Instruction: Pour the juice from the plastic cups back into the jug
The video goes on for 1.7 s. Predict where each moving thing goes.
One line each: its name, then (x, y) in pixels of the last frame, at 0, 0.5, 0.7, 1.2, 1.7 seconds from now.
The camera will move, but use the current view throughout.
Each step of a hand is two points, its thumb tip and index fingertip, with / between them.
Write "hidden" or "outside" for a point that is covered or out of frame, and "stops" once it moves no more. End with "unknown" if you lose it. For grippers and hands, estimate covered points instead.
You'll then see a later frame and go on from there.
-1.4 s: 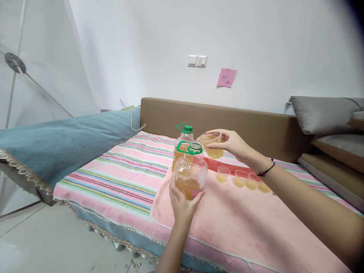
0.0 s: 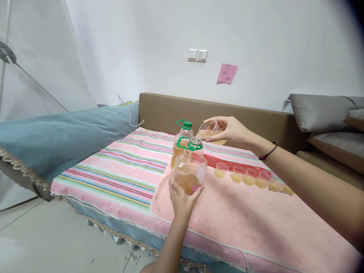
clear plastic cup: (213, 132) (211, 130) (210, 129) (206, 128) (201, 129)
right hand: (205, 141)/(203, 126) (204, 140)/(202, 124) (203, 140)/(201, 125) (201, 139)/(196, 125) (196, 137)/(187, 127)

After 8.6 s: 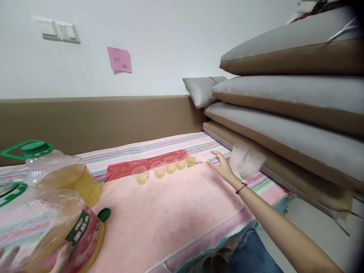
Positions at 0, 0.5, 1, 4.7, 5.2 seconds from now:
right hand: (208, 161)/(211, 152) (189, 161)/(192, 155) (190, 158)/(190, 150) (179, 169)/(183, 159) (179, 164)/(184, 157)

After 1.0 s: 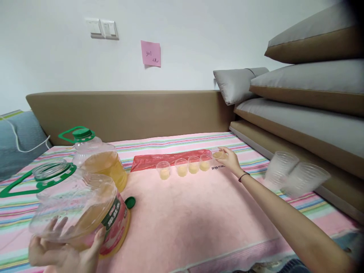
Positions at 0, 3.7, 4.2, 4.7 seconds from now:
right hand: (216, 158)/(217, 148) (204, 168)/(208, 158) (203, 163)/(209, 155) (201, 160)/(205, 151)

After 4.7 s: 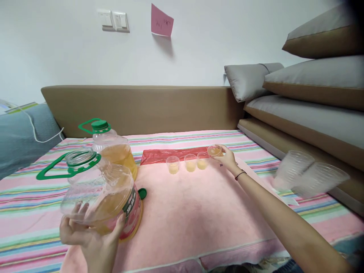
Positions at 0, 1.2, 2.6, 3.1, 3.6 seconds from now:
clear plastic cup: (215, 152) (212, 151) (211, 151) (204, 149) (198, 155)
right hand: (211, 155)/(214, 147) (210, 155)/(210, 144) (210, 155)/(210, 144) (204, 154)/(204, 143) (201, 156)/(194, 148)

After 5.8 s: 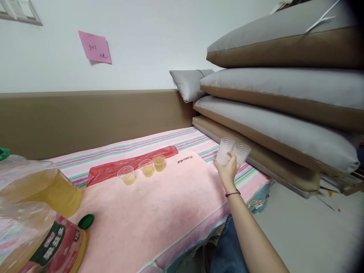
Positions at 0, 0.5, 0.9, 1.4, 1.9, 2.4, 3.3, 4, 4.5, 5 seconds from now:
clear plastic cup: (127, 175) (127, 175) (127, 180) (128, 176) (134, 167) (136, 166) (144, 162) (198, 143) (226, 145) hidden
right hand: (217, 158)/(229, 152) (194, 182)/(198, 167) (190, 194)/(196, 177) stops

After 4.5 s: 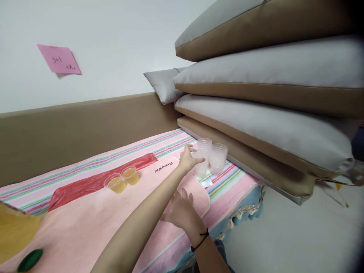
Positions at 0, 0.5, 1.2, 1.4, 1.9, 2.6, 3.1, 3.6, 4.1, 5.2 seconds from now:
clear plastic cup: (131, 175) (131, 175) (131, 175) (131, 175) (132, 184) (133, 176) (23, 198) outside outside outside
left hand: (206, 160)/(194, 146) (202, 156)/(189, 141) outside outside unknown
right hand: (153, 219)/(165, 191) (156, 224)/(166, 192) (140, 224)/(149, 196) (142, 226)/(149, 203) (118, 192)/(131, 174) (115, 182)/(130, 165) outside outside unknown

